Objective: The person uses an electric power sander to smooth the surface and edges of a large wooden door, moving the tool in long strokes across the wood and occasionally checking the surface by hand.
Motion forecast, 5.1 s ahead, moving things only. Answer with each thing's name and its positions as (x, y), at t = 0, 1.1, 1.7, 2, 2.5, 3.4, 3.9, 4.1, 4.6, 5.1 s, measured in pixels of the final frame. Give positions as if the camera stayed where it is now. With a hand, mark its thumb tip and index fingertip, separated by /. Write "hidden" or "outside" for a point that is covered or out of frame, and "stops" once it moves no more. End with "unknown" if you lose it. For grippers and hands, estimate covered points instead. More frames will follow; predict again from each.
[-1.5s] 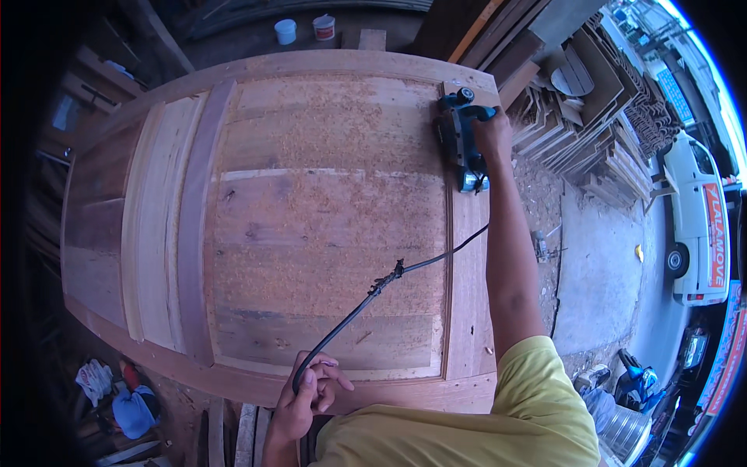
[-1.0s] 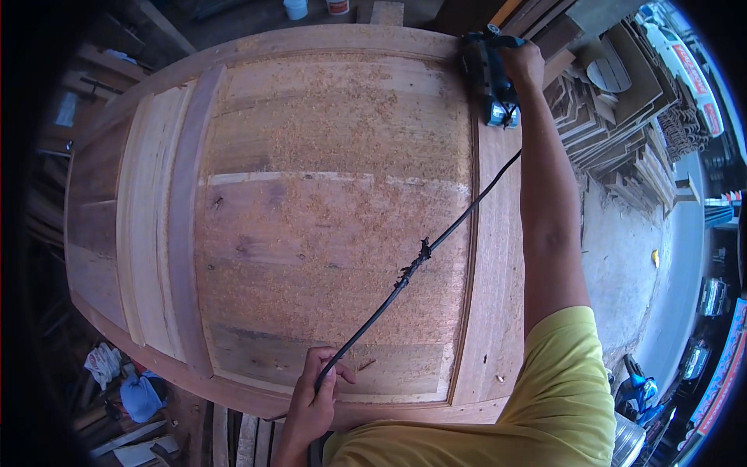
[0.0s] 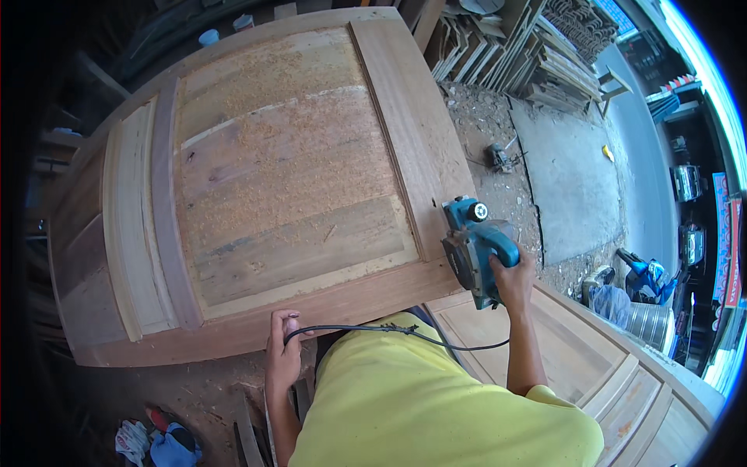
teal electric hand planer: (476, 250) (460, 241) (453, 208) (474, 286) (463, 246) (429, 135) (407, 75) (400, 58) (386, 28) (429, 76)
black spliced planer power cord: (397, 329) (382, 315) (372, 289) (402, 354) (394, 315) (372, 231) (377, 156) (382, 153) (379, 142) (391, 178)
left hand: (293, 320)/(296, 313) (294, 331)/(295, 323) (288, 326)/(291, 317) (307, 335)/(308, 329) (305, 321)/(307, 314) (313, 303)/(332, 300) (355, 237)/(363, 236) (354, 237)/(356, 232) (339, 232)/(331, 214) (307, 235)/(308, 228)
right hand: (491, 253)/(500, 238) (475, 246)/(482, 229) (470, 208)/(474, 193) (488, 300)/(496, 280) (479, 256)/(486, 238) (442, 123)/(448, 112) (415, 57)/(422, 54) (407, 38)/(413, 37) (386, 7)/(398, 10) (437, 64)/(442, 66)

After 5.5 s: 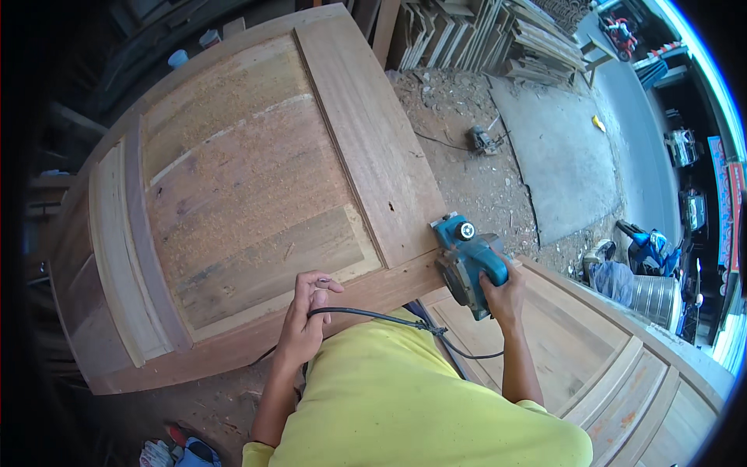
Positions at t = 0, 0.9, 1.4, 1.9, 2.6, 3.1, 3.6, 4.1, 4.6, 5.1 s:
teal electric hand planer: (469, 264) (452, 249) (429, 192) (460, 263) (433, 195) (412, 143) (387, 84) (364, 44) (356, 19) (360, 51)
black spliced planer power cord: (423, 326) (414, 306) (384, 252) (420, 321) (392, 257) (367, 220) (340, 186) (330, 168) (336, 143) (330, 191)
left hand: (321, 292)/(325, 278) (317, 289)/(322, 278) (291, 282)/(296, 266) (323, 292)/(328, 279) (305, 288)/(306, 264) (298, 276)/(298, 259) (286, 261)/(285, 250) (280, 249)/(277, 241) (296, 231)/(286, 222) (283, 272)/(270, 270)
right hand: (482, 272)/(493, 248) (466, 260)/(473, 235) (445, 198)/(451, 176) (475, 282)/(482, 257) (449, 196)/(455, 177) (426, 133)/(431, 121) (395, 66)/(404, 62) (367, 23)/(378, 24) outside (358, 38)/(372, 40)

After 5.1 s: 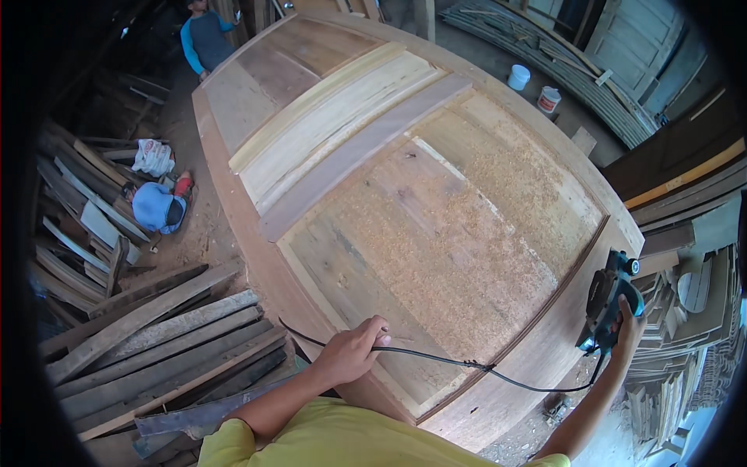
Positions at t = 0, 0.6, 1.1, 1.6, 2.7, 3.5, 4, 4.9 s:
teal electric hand planer: (609, 301) (509, 346) (510, 347) (436, 303) hidden (351, 268) stops
black spliced planer power cord: (476, 365) (358, 399) (234, 335) (105, 201) (209, 151) (231, 147) (198, 158) hidden
white power strip: hidden hidden (269, 216) (269, 216) (269, 216) (260, 165) (239, 169) (223, 141)
left hand: (385, 344)/(382, 330) (304, 344)/(302, 325) (221, 272)/(222, 267) (138, 204)/(143, 198) (150, 165)/(152, 157) (208, 167)/(220, 172) (199, 161)/(205, 159) (195, 137)/(202, 134)
right hand: (621, 296)/(622, 308) (522, 344)/(532, 343) (539, 320)/(558, 340) (472, 289)/(485, 307) (187, 160)/(195, 167) (123, 135)/(127, 131) (172, 143)/(176, 129) (191, 128)/(195, 129)

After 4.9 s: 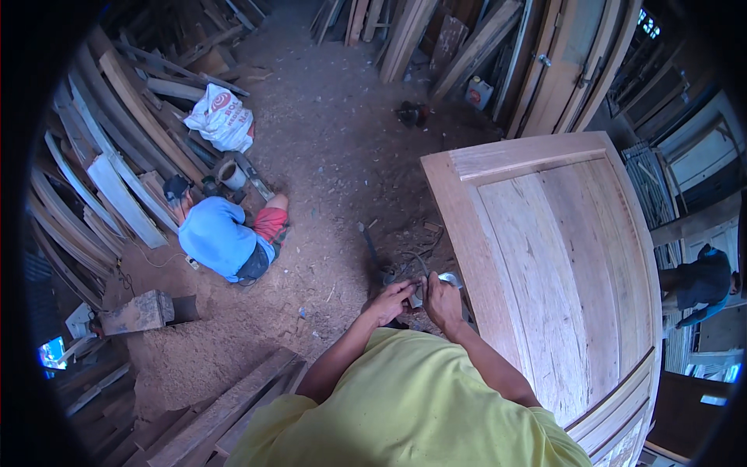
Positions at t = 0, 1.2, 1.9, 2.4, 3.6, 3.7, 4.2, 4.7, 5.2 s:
black spliced planer power cord: hidden (474, 296) (560, 297) (542, 364) (550, 439) stops
white power strip: (434, 284) (437, 123) (650, 165) (616, 247) (627, 253) stops
left hand: (413, 285)/(422, 280) (417, 110)/(422, 110) (646, 161)/(648, 158) (601, 248)/(606, 249) unknown
right hand: (423, 281)/(431, 288) (489, 301)/(492, 303) (594, 304)/(600, 291) (555, 362)/(567, 351) (307, 404)/(306, 401) (312, 414)/(312, 411) outside/(361, 466) outside outside

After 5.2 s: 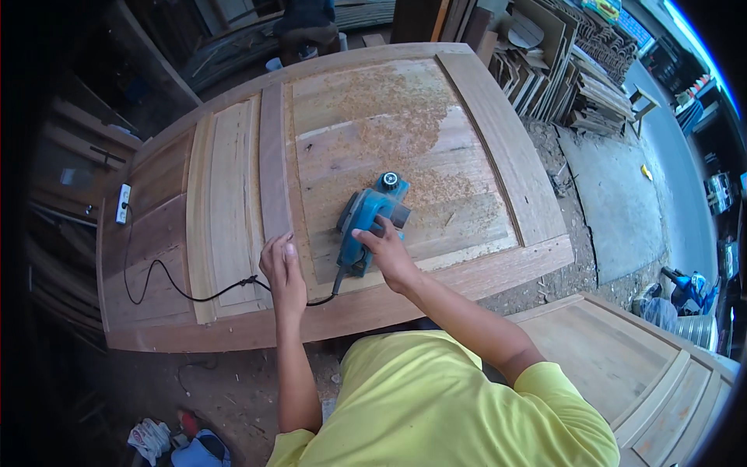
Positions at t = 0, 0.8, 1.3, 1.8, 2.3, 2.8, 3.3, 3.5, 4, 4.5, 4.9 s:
teal electric hand planer: (371, 222) (552, 194) (600, 189) (591, 180) (585, 233) (579, 237) (572, 239) (565, 241) (548, 247) (520, 261) (486, 274)
black spliced planer power cord: (239, 284) (502, 239) (598, 196) (498, 195) (578, 187) (575, 195) (572, 202) (569, 204) (559, 200) (541, 195) (524, 191)
left hand: (295, 252)/(287, 240) (332, 322)/(309, 331) (484, 180)/(469, 182) (496, 191)/(488, 194) (484, 322)/(472, 316) (509, 348)/(505, 346) (501, 340)/(496, 335) (501, 332)/(496, 316) (498, 323)/(493, 300) (488, 339)/(485, 318) (483, 355)/(480, 337)
right hand: (356, 231)/(370, 215) (564, 186)/(555, 189) (611, 196)/(606, 193) (612, 202)/(604, 188) (605, 238)/(596, 225) (597, 237)/(586, 226) (589, 238)/(572, 227) (583, 239)/(566, 229) (563, 244)/(544, 234) (531, 253)/(509, 245) (490, 266)/(469, 258)

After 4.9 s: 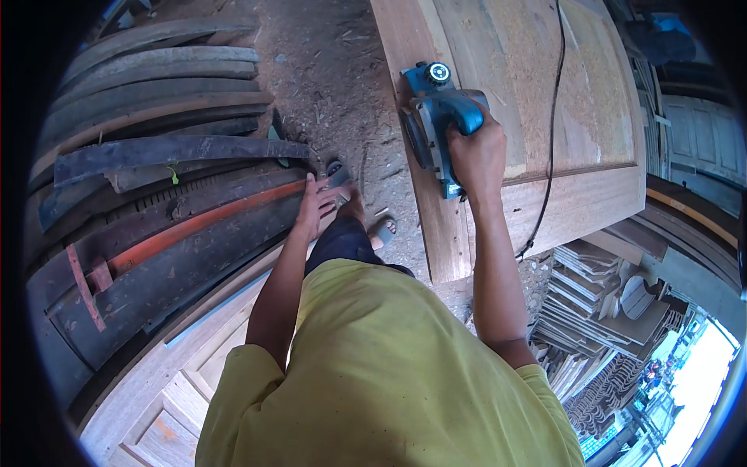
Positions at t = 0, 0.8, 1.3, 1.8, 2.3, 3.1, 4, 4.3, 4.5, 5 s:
teal electric hand planer: (441, 126) (420, 45) (400, 1) outside outside outside outside outside outside hidden
black spliced planer power cord: (549, 187) (558, 70) (557, 42) (556, 4) outside outside outside outside hidden hidden
left hand: (308, 173)/(330, 179) (283, 195)/(287, 206) (261, 142)/(266, 153) (249, 156)/(256, 169) (240, 105)/(245, 121) (236, 78)/(240, 93) (233, 90)/(241, 104) (237, 72)/(243, 83) (237, 41)/(242, 53) (227, 6)/(231, 18)
right hand: (454, 129)/(465, 102) (435, 44)/(443, 24) outside outside outside outside outside unknown

